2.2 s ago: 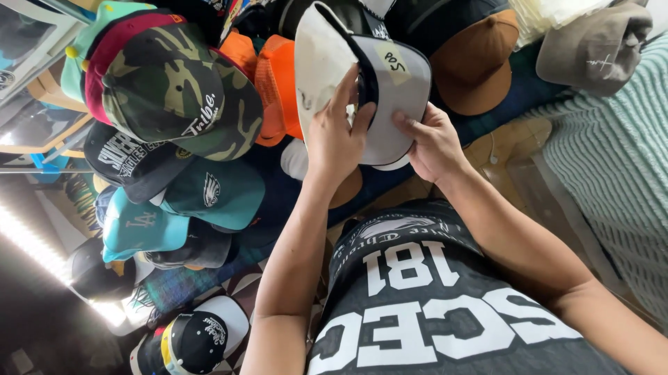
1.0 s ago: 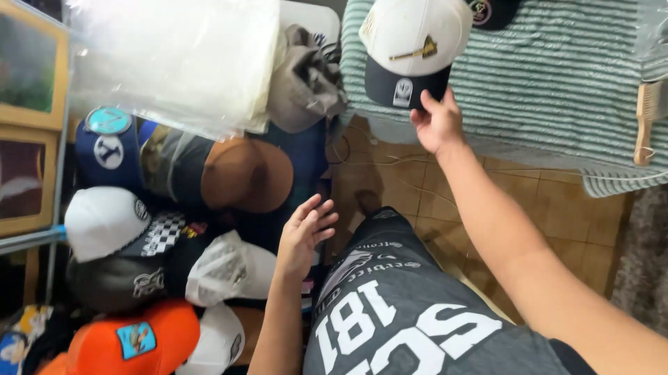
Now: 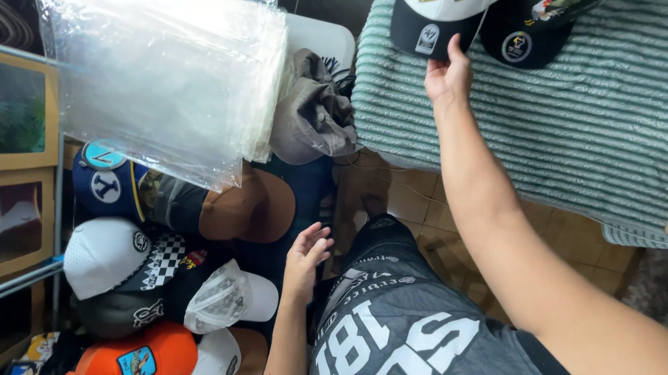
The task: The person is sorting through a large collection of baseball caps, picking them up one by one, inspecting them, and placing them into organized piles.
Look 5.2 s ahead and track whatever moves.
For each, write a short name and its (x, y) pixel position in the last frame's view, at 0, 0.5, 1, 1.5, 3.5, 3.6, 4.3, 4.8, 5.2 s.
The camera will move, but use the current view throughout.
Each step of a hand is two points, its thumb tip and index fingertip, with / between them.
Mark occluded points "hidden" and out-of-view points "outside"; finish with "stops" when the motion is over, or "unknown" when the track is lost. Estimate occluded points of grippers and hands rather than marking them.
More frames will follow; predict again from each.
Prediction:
white '47 cap with navy brim and tomahawk logo: (438, 21) (361, 94) (358, 126) (365, 125) hidden hidden hidden hidden hidden
black cap with pink logo: hidden (445, 1) (437, 9) (531, 45) hidden hidden hidden hidden hidden
white cap with checkered brim: (119, 258) (119, 258) (119, 258) (119, 258) (119, 258) (119, 258) (109, 271) (113, 337) outside
left hand: (324, 241)/(321, 224) (346, 144)/(333, 121) (339, 166)/(328, 146) (346, 163)/(339, 145) (275, 267)/(269, 255) (245, 295)/(235, 285) outside outside outside
right hand: (456, 34)/(456, 32) (402, 134)/(403, 127) (449, 13)/(443, 19) (519, 87)/(525, 90) unknown

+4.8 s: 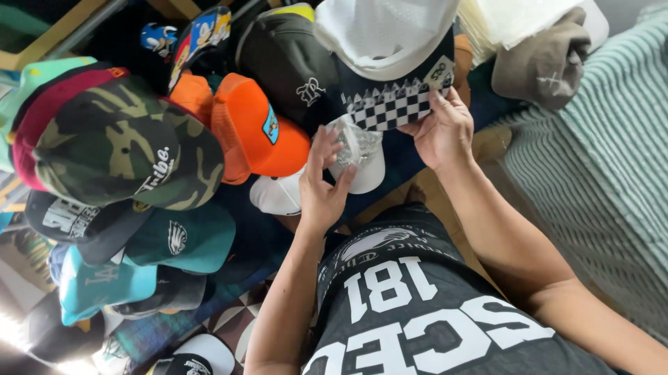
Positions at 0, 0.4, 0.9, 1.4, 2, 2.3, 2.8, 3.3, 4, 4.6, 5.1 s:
white cap with checkered brim: (388, 54) (381, 80) (439, 89) (389, 132) (243, 345) (216, 356) (200, 360) outside stops
orange trucker cap with blue patch: (257, 129) (257, 129) (257, 129) (257, 129) (257, 129) (257, 129) (257, 129) (257, 129) (264, 121) (280, 125) (357, 73)
left hand: (354, 164)/(321, 126) (359, 143)/(339, 106) (378, 128)/(380, 105) (376, 207)/(356, 186) (286, 357)/(276, 364) (253, 361)/(242, 363) (213, 344)/(213, 346) (269, 316)/(259, 308) (280, 185)/(272, 171) (295, 165)/(282, 172) (336, 160)/(330, 148)
right hand: (437, 92)/(431, 82) (386, 160)/(380, 142) (483, 139)/(481, 121) (446, 164)/(444, 136) (313, 305)/(301, 296) (273, 327)/(267, 317) (258, 326)/(257, 312) (275, 238)/(276, 229) (303, 140)/(310, 137) (349, 140)/(333, 127) (411, 93)/(395, 105)

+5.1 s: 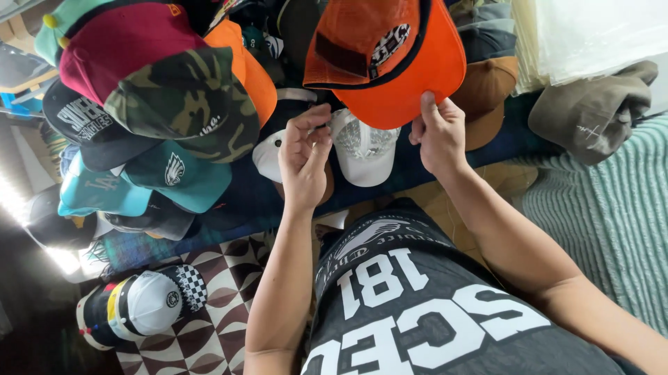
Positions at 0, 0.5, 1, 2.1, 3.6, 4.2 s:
orange trucker cap with blue patch: (386, 57) (369, 75) (360, 85) (621, 79) (113, 344) outside
stack of camouflage, maroon and mint caps: (155, 81) (187, 126) (195, 129) hidden hidden hidden
left hand: (328, 134)/(325, 120) (252, 143)/(256, 125) (239, 164)/(178, 114) unknown
right hand: (429, 93)/(411, 100) (404, 131)/(412, 100) (400, 115)/(404, 103) (598, 153)/(624, 138) (229, 274)/(217, 259) (208, 287)/(209, 275)

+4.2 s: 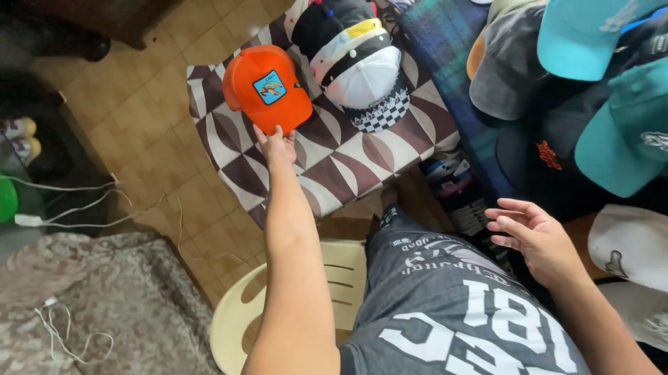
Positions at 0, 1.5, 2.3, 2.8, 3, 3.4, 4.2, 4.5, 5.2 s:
orange trucker cap with blue patch: (267, 89) (259, 65) (259, 65) (259, 65) (259, 65) (259, 65) (259, 65) (259, 65) hidden
orange trucker cap with blue patch: hidden hidden outside outside outside outside (281, 131) (269, 94) (271, 77)
orange NY Yankees cap: hidden outside outside outside outside outside (634, 215) (601, 188) (507, 113)
left hand: (279, 127)/(254, 124) (451, 192)/(451, 178) outside outside outside outside (286, 169)/(283, 164) (271, 130)/(266, 129) (290, 118)/(275, 120)
right hand: (501, 220)/(499, 204) outside outside outside outside outside (640, 219)/(609, 212) (604, 197)/(575, 189) (530, 181)/(543, 152)

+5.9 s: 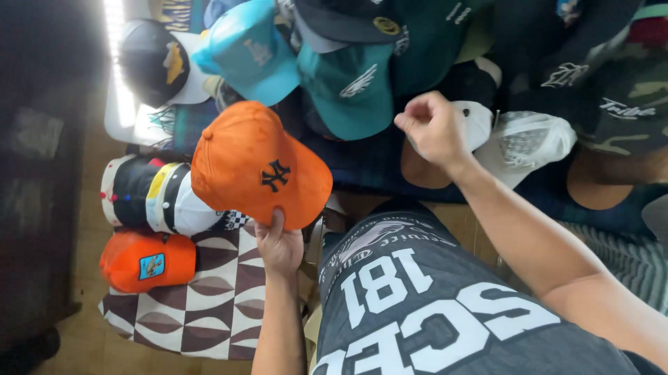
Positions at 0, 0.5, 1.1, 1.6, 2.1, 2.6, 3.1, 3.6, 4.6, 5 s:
orange NY Yankees cap: (259, 167) (328, 167) (341, 178) (415, 193) (478, 207) (550, 187) (584, 218) (659, 174) (584, 152) (549, 166)
left hand: (273, 205)/(258, 187) (324, 212)/(314, 191) (336, 215)/(319, 192) (390, 208)/(368, 186) (422, 218)/(413, 207) (397, 229)/(401, 211) (423, 222)/(469, 193) (478, 181)/(502, 160) (436, 172)/(429, 149) (421, 176)/(422, 158)
right hand: (395, 117)/(403, 111) (429, 73)/(458, 53) (410, 164)/(389, 144) (416, 161)/(407, 150) (459, 163)/(446, 150) (509, 154)/(497, 140) (512, 237)/(508, 218) (550, 203)/(546, 162) (524, 196)/(530, 161) (510, 186)/(500, 157)

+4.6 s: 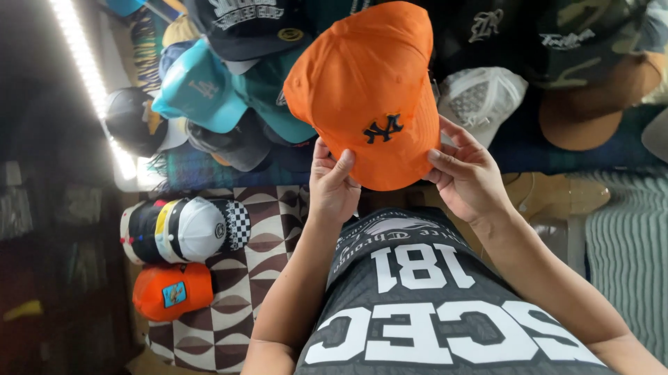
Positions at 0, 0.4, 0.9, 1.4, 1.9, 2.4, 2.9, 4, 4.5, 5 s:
orange NY Yankees cap: (367, 96) (355, 111) (327, 143) (274, 184) (204, 277) (176, 296) (175, 288) (185, 287) stops
black Silver Eagles Club cap: hidden hidden hidden hidden hidden hidden (216, 67) (305, 54) (373, 85) (599, 124)
left hand: (346, 150)/(336, 131) (334, 157)/(333, 140) (312, 195)/(316, 174) (303, 237)/(281, 225) (240, 298)/(228, 302) (206, 304)/(212, 319) (207, 277)/(200, 283) (319, 166)/(300, 141) (354, 140)/(326, 112) (410, 139)/(403, 125)
right hand: (435, 152)/(437, 117) (417, 145)/(407, 121) (391, 151)/(376, 138) (332, 182)/(315, 167) (278, 231)/(263, 217) (253, 241)/(247, 230) (260, 188)/(259, 176) (352, 59)/(367, 62) (416, 81)/(422, 74) (595, 151)/(601, 147)

